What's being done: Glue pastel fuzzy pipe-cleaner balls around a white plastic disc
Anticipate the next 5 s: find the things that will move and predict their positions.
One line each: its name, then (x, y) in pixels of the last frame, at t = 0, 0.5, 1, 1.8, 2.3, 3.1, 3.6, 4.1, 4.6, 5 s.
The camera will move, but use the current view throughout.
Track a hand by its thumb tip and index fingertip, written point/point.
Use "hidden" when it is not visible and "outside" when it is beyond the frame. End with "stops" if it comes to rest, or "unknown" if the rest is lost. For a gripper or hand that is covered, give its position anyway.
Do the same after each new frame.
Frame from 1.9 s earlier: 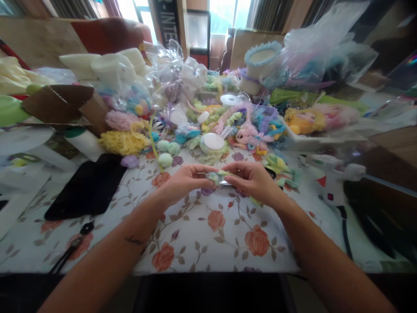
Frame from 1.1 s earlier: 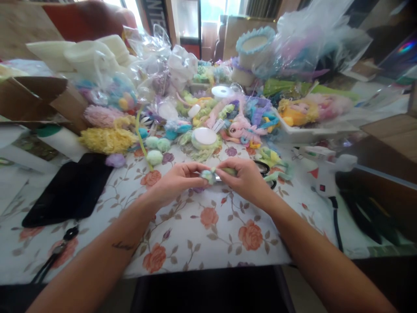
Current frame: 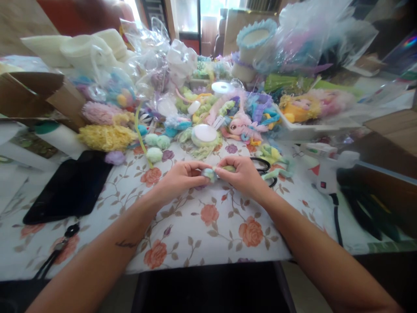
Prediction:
pastel green fuzzy pipe-cleaner ball: (209, 175) (209, 173) (209, 172) (207, 168) (208, 170) (209, 166) (209, 167) (210, 169) stops
left hand: (212, 181)/(215, 169) (212, 178)/(215, 169) (213, 176)/(215, 167) (212, 172)/(208, 164) (212, 176)/(210, 168) (208, 170)/(209, 162) (209, 171)/(211, 165) (209, 173)/(213, 167) stops

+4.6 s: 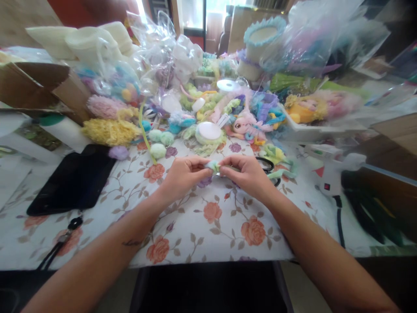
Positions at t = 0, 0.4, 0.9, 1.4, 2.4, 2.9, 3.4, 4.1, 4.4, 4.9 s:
green and yellow fuzzy pipe-cleaner strand: (275, 175) (275, 175) (273, 175) (273, 175) (275, 177) (275, 177) (274, 179) (272, 183) (272, 185) (272, 188)

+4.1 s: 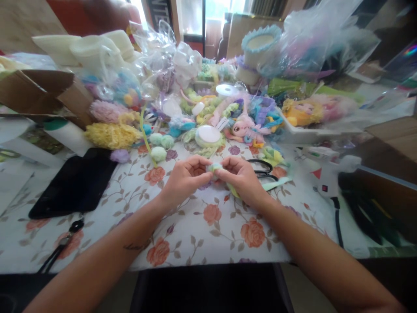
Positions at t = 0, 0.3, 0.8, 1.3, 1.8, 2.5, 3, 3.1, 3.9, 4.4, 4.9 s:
pastel green fuzzy pipe-cleaner ball: (216, 168) (218, 166) (216, 168) (218, 168) (219, 170) (214, 177) (221, 168) (217, 172) (225, 170) (219, 163) (213, 165)
green and yellow fuzzy pipe-cleaner strand: (270, 185) (270, 187) (270, 190) (272, 193) (272, 194) (267, 187) (266, 178) (265, 180) (271, 176) (271, 192) (270, 193)
left hand: (217, 174)/(214, 167) (213, 168)/(216, 167) (218, 175)/(216, 168) (217, 170)/(215, 168) (217, 171)/(216, 167) (187, 146)/(191, 160) (197, 155)/(198, 147) (212, 171)/(218, 147) (210, 177)/(225, 163) (219, 170)/(218, 157) (214, 170)/(213, 159)
right hand: (214, 170)/(220, 171) (215, 168)/(222, 169) (214, 171)/(221, 172) (216, 171)/(223, 171) (218, 174)/(223, 173) (217, 187)/(219, 178) (221, 175)/(226, 169) (217, 179)/(222, 172) (227, 169)/(227, 168) (218, 165)/(224, 166) (216, 168)/(219, 167)

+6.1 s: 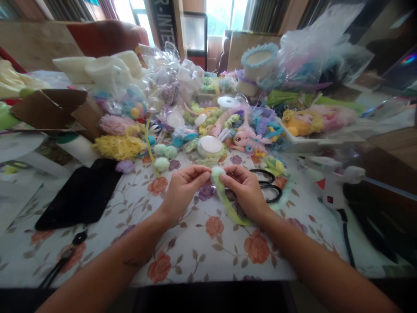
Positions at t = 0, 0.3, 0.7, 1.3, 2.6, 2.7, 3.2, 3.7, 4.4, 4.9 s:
pastel green fuzzy pipe-cleaner ball: (218, 175) (216, 175) (216, 177) (209, 172) (200, 165) (196, 161) (187, 155) (186, 159) (190, 160) (189, 161)
black-handled scissors: (262, 184) (262, 184) (262, 184) (262, 184) (274, 137) (286, 133) (263, 152) (228, 190) (226, 192) (225, 192)
green and yellow fuzzy pipe-cleaner strand: (245, 222) (244, 221) (243, 223) (237, 211) (237, 170) (235, 164) (223, 187) (210, 185) (209, 188) (207, 188)
left hand: (213, 174)/(213, 171) (217, 180)/(212, 174) (213, 179)/(211, 176) (212, 174)/(209, 167) (199, 166)/(202, 158) (193, 160)/(195, 152) (184, 155)/(186, 148) (184, 158)/(186, 152) (188, 162)/(191, 155) (188, 162)/(187, 156)
right hand: (220, 174)/(222, 175) (218, 178)/(220, 177) (216, 180)/(220, 178) (216, 180)/(212, 173) (265, 149)/(275, 143) (270, 146)/(283, 140) (252, 152)/(254, 161) (227, 185)/(231, 212) (226, 189)/(233, 216) (223, 191)/(232, 215)

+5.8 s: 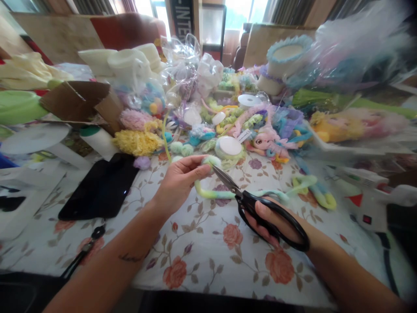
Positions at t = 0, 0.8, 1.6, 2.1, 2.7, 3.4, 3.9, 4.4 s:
black-handled scissors: (248, 201) (246, 205) (247, 207) (246, 206) (247, 206) (247, 207) (254, 197) (239, 213)
green and yellow fuzzy pipe-cleaner strand: (230, 195) (228, 195) (229, 196) (228, 197) (228, 196) (228, 197) (312, 193) (312, 193)
left hand: (212, 166)/(211, 159) (211, 167)/(210, 160) (212, 169)/(210, 161) (213, 169)/(213, 162) (214, 170)/(213, 163) (215, 174)/(213, 166) (214, 173)/(214, 163) (208, 157)/(210, 156)
right hand: (249, 202)/(255, 227) (246, 213)/(257, 234) (247, 213)/(260, 239) (252, 211)/(258, 239) unknown

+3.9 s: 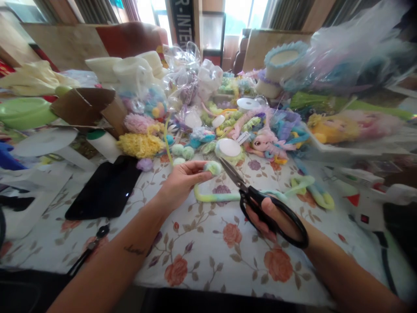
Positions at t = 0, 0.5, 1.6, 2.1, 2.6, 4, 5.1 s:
pastel green fuzzy pipe-cleaner ball: (212, 169) (214, 161) (247, 185) (246, 188) (244, 191) (247, 187) (249, 190)
black-handled scissors: (251, 197) (238, 212) (241, 221) stops
left hand: (214, 174)/(213, 164) (208, 158)/(210, 157) (250, 189)/(245, 181) (247, 189)/(244, 183) (246, 192)/(243, 188) (247, 192)/(244, 183) (250, 193)/(245, 186)
right hand: (261, 198)/(260, 224) (251, 224)/(249, 219) (251, 188)/(251, 184) (251, 191)/(250, 186) (247, 195)/(247, 192) (253, 187)/(245, 182) (253, 187)/(247, 187)

